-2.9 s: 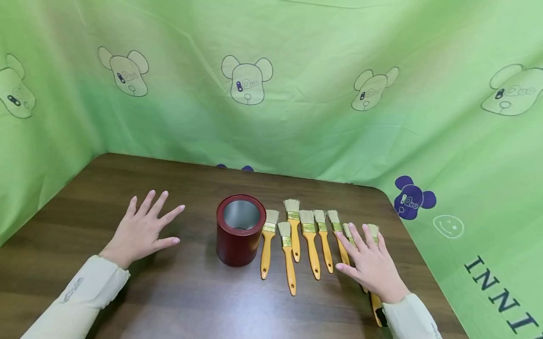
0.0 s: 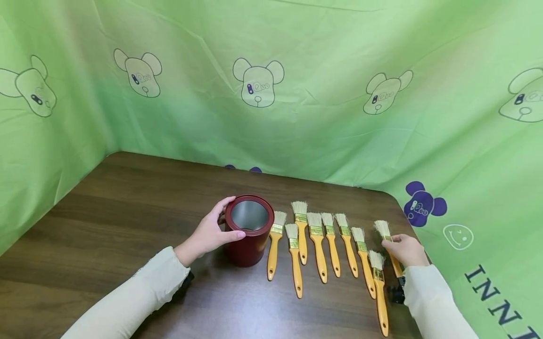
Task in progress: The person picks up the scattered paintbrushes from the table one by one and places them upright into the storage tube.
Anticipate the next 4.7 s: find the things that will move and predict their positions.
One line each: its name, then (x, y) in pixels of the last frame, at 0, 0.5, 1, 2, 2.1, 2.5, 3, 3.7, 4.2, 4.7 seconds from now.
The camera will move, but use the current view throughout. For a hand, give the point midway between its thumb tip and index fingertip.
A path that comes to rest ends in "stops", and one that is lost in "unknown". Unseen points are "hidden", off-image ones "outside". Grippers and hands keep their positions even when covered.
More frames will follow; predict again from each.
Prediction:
yellow-handled paintbrush: hidden (382, 228) (357, 213) (288, 174) (279, 176) (252, 182) (245, 215) (245, 215) (250, 225) (250, 225)

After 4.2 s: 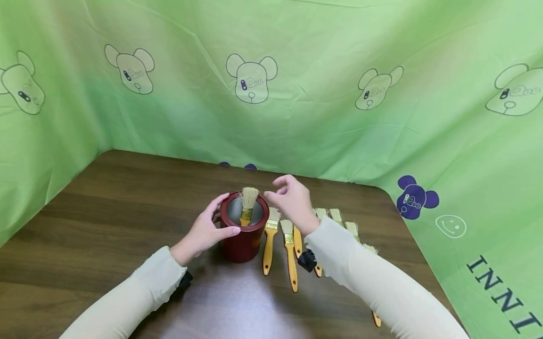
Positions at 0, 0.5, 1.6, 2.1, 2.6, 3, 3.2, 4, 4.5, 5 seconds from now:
yellow-handled paintbrush: (372, 284) (372, 284) (372, 284) (379, 283) (375, 262) (372, 247) (363, 234) (331, 201) (300, 183) (279, 199)
right hand: (284, 189) (342, 206) (390, 271) (388, 270) unknown

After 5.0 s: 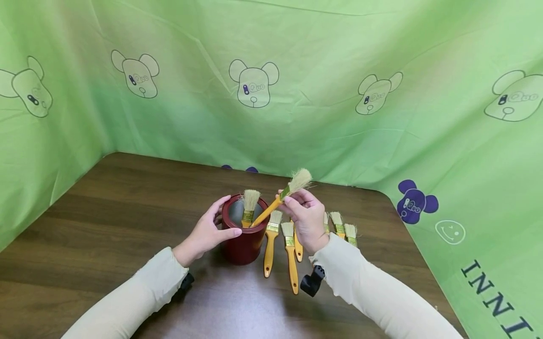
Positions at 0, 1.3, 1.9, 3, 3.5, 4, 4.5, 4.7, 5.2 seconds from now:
yellow-handled paintbrush: (279, 201) (250, 222) stops
yellow-handled paintbrush: (355, 257) (355, 257) (354, 256) (357, 251) (356, 224) (339, 203) (315, 193) (305, 191) (280, 182)
right hand: (300, 195) (374, 230) (367, 242) (365, 241) (368, 210) (357, 190) (334, 185) (323, 185) (301, 176)

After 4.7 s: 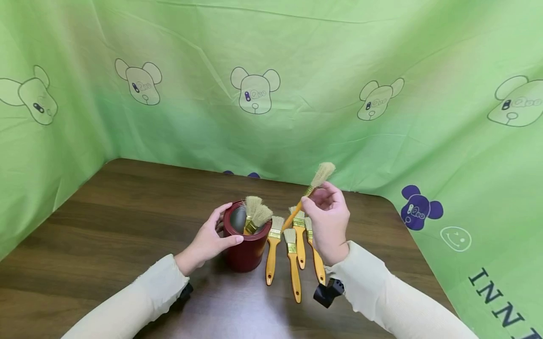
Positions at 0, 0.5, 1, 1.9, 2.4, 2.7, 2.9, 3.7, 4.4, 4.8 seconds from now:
yellow-handled paintbrush: (306, 197) (281, 188) (269, 207) (262, 222) (255, 228) stops
yellow-handled paintbrush: (343, 248) (343, 248) (343, 248) (343, 248) (343, 248) (343, 248) (343, 248) (342, 248) (341, 244) (337, 233)
right hand: (325, 190) (302, 182) (287, 201) (285, 212) (316, 208) (342, 216) (356, 221) (356, 237) (354, 233) (352, 220)

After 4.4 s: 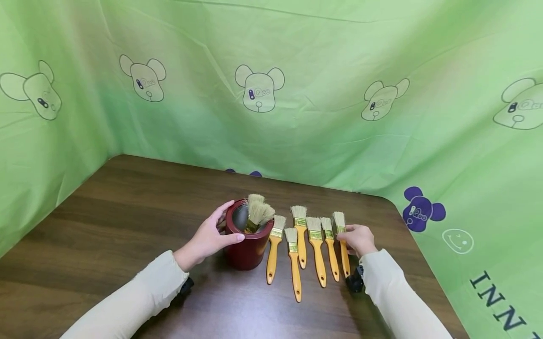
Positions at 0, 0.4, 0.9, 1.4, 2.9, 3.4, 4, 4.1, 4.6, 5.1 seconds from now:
yellow-handled paintbrush: (343, 244) (338, 233) (328, 214) (326, 208) (279, 212) (273, 215) (268, 218) (255, 228) stops
right hand: (356, 233) (354, 221) (348, 204) (350, 201) (295, 210) (289, 215) (287, 216) (288, 215) (332, 206) (344, 232)

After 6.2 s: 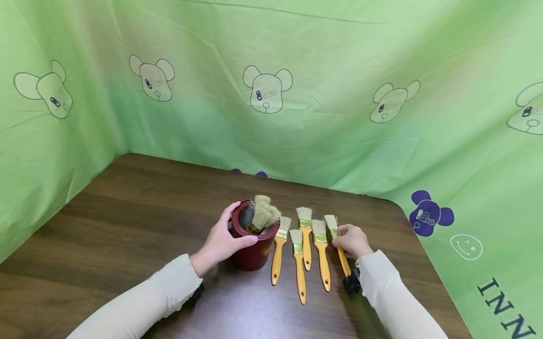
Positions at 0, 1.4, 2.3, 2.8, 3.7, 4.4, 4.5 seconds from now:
yellow-handled paintbrush: (339, 246) (302, 188) (259, 172) (255, 192) (246, 228) stops
right hand: (351, 238) (320, 176) (277, 160) (272, 184) (296, 194) (346, 230) (344, 234)

